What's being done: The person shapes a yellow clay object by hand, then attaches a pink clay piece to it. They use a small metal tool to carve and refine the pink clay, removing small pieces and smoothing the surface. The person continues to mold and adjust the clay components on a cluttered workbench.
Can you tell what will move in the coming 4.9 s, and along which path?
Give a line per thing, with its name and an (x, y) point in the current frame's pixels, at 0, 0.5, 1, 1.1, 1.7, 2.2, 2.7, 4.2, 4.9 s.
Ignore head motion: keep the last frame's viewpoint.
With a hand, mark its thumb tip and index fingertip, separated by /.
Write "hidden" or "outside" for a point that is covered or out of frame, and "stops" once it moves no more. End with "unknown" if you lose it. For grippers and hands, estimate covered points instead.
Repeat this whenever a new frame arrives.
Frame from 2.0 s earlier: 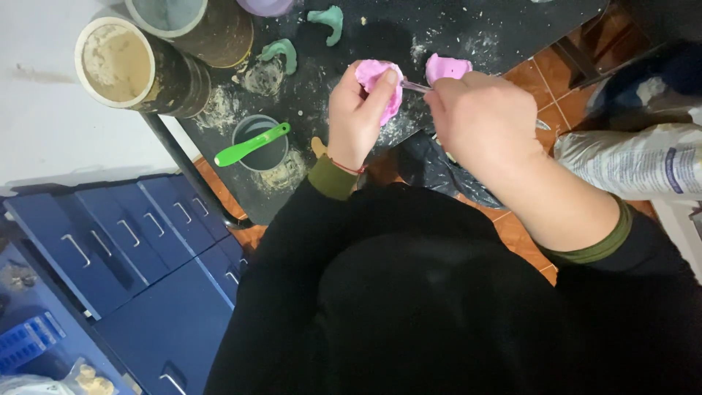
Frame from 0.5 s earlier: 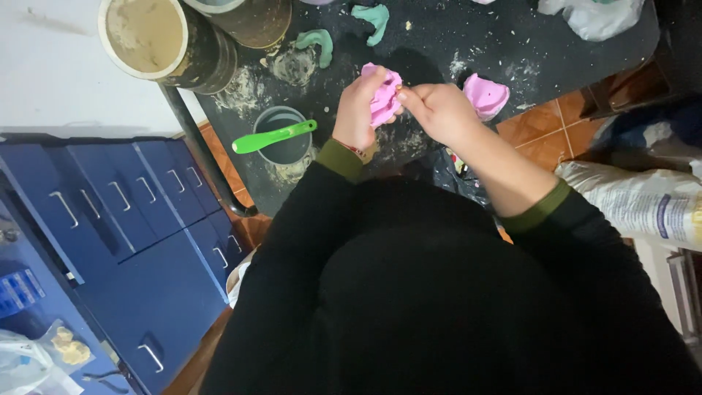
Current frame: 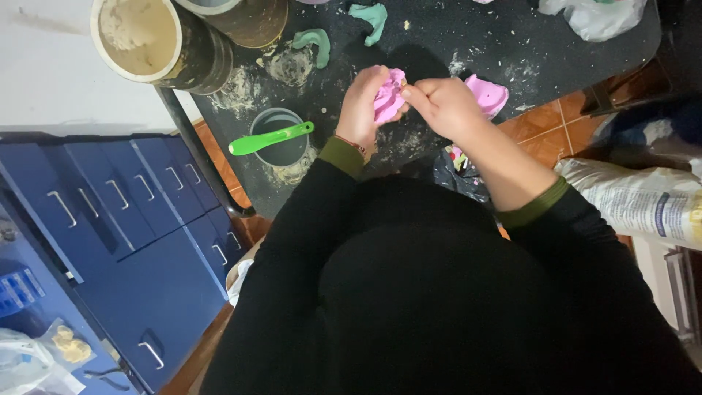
ragged pink dental mold: (388, 95) (383, 86) (387, 77) stops
metal carving knife: hidden hidden hidden hidden (445, 69) (485, 42) stops
yellow horseshoe-shaped dental cast: (356, 154) (356, 154) (356, 154) (356, 154) (356, 154) (356, 154) (356, 154) (278, 364) outside
small pink scrap: hidden (405, 78) (385, 128) (385, 128) (385, 128) (389, 135) hidden hidden hidden
left hand: (381, 69)/(394, 75) (386, 75)/(374, 52) (398, 100)/(408, 88) (397, 97)/(402, 88) (344, 106)/(343, 108) (325, 183)/(325, 179) (332, 184)/(331, 176) outside outside
right hand: (403, 92)/(411, 104) (404, 98)/(432, 103) (402, 102)/(430, 105) (403, 103)/(431, 105) (433, 81)/(448, 70) (396, 126)/(397, 110) (446, 159)/(440, 152) (305, 317)/(278, 300) outside

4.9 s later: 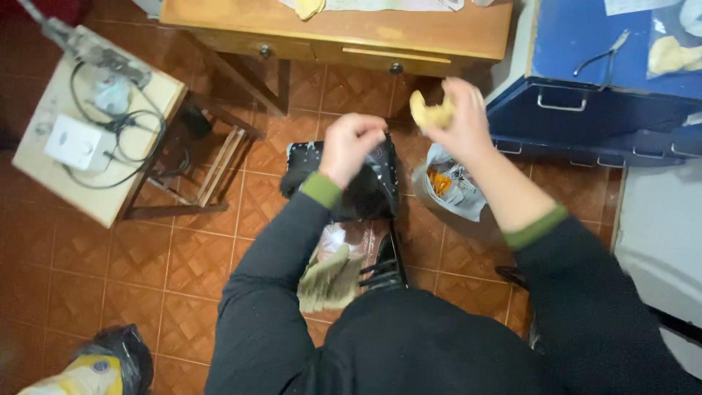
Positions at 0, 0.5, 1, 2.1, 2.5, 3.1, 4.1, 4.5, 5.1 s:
yellow horseshoe-shaped dental cast: (430, 113) (395, 52) outside hidden hidden hidden hidden hidden hidden

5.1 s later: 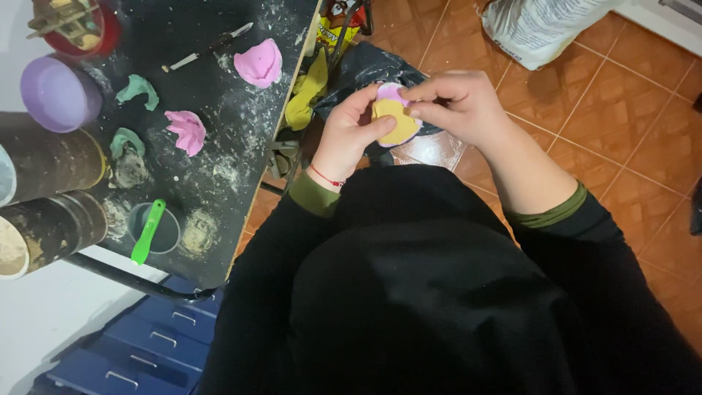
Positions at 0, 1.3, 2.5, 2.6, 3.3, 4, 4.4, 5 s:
pink dental mold with white rim: (394, 99) (343, 87) (371, 183) (372, 180) (376, 145) (402, 102) (388, 111) (394, 119)
round yellow dental cast: (395, 121) (343, 107) hidden hidden hidden (397, 121) (376, 120) (385, 129)
black plastic trash bag: (367, 86) (393, 93) (401, 115) (405, 115) (400, 94) (378, 92) stops
left hand: (393, 122)/(395, 88) (342, 105)/(335, 76) (374, 178)/(365, 183) (377, 172)/(367, 179) (374, 137)/(374, 137) (393, 114)/(394, 83) (398, 130)/(385, 88) (402, 139)/(392, 100)
right hand: (412, 112)/(407, 94) (428, 80)/(426, 80) (461, 101)/(455, 87) (466, 111)/(459, 99) (448, 118)/(471, 81) (413, 120)/(410, 103) (408, 114)/(404, 112) (404, 109)/(398, 115)

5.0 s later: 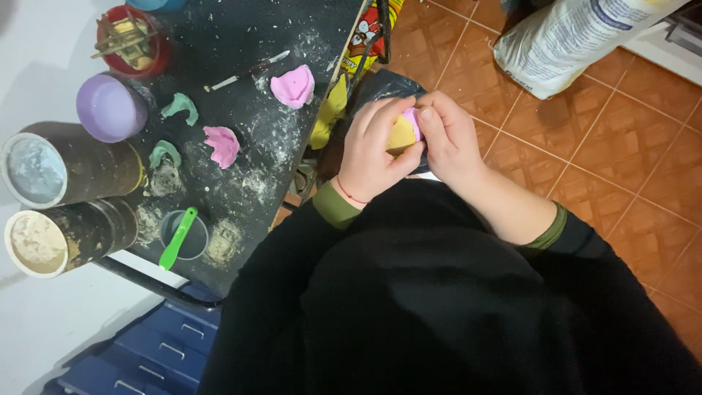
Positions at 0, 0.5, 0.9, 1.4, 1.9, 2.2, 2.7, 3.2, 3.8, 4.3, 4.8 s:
pink dental mold with white rim: (411, 121) (413, 123) (397, 101) (394, 97) (401, 106) (405, 110) (409, 105) (404, 107) (402, 109) (407, 116) (403, 115)
round yellow dental cast: (400, 133) (394, 134) (383, 114) (394, 116) (393, 123) (399, 130) (400, 127) (399, 129) stops
left hand: (419, 143)/(410, 100) (413, 138)/(403, 106) (397, 110)/(379, 87) (391, 102)/(386, 86) (388, 107)/(387, 93) (403, 119)/(385, 88) (411, 125)/(397, 87) (406, 123)/(393, 89) (409, 126)/(390, 90) (416, 139)/(400, 101) (418, 136)/(400, 99)
right hand: (421, 111)/(414, 119) (424, 107)/(413, 117) (419, 99)/(400, 103) (422, 105)/(411, 80) (418, 114)/(409, 86) (438, 99)/(411, 98) (420, 124)/(415, 112) (437, 115)/(418, 104) (433, 116)/(433, 113) (429, 132)/(427, 109) (418, 132)/(411, 98)

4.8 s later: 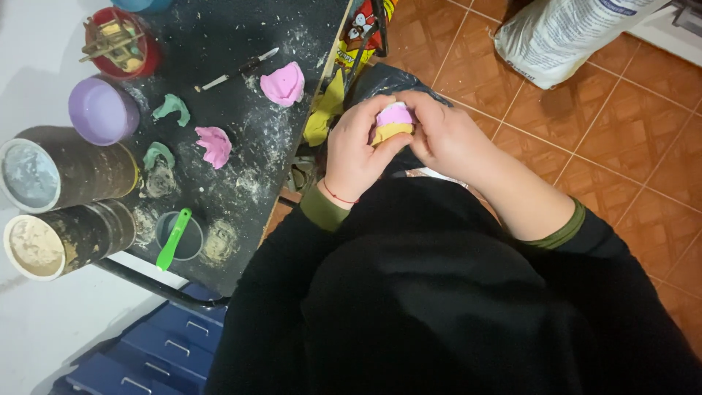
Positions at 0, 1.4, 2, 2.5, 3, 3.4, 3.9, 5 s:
pink dental mold with white rim: (394, 115) (399, 115) (396, 133) (393, 139) (399, 128) (412, 119) (472, 110) (448, 141)
round yellow dental cast: (392, 134) (386, 127) (383, 144) (380, 149) (390, 139) (391, 133) (365, 118) (381, 113)
left hand: (409, 136)/(389, 99) (414, 144)/(397, 89) (408, 162)/(395, 111) (403, 164)/(386, 116) (403, 152)/(389, 104) (411, 146)/(395, 106) (319, 88)/(385, 80) (385, 127)/(387, 90)
right hand: (410, 132)/(401, 98) (407, 122)/(403, 111) (405, 140)/(392, 127) (402, 141)/(388, 131) (407, 114)/(400, 122) (430, 93)/(418, 107) (500, 68)/(487, 83) (424, 123)/(433, 123)

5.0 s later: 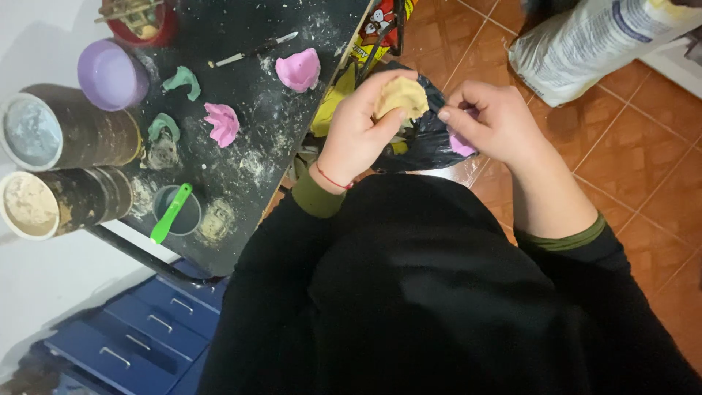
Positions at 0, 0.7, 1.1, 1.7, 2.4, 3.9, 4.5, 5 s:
metal carving knife: (254, 50) (254, 50) (254, 50) (254, 50) (254, 50) outside (528, 80) (579, 85)
pink dental mold with white rim: (463, 137) (414, 147) (399, 207) (423, 228) (391, 262) (321, 138) (368, 57) (473, 64)
round yellow dental cast: (401, 100) (247, 259) outside outside hidden hidden hidden hidden
left hand: (403, 115)/(410, 77) (271, 273)/(223, 236) outside outside unknown
right hand: (441, 116)/(450, 118) (383, 137)/(396, 137) (374, 209)/(385, 201) (402, 239)/(404, 225) (372, 266)/(382, 255) outside (499, 61)/(504, 53) (549, 71)/(577, 71)

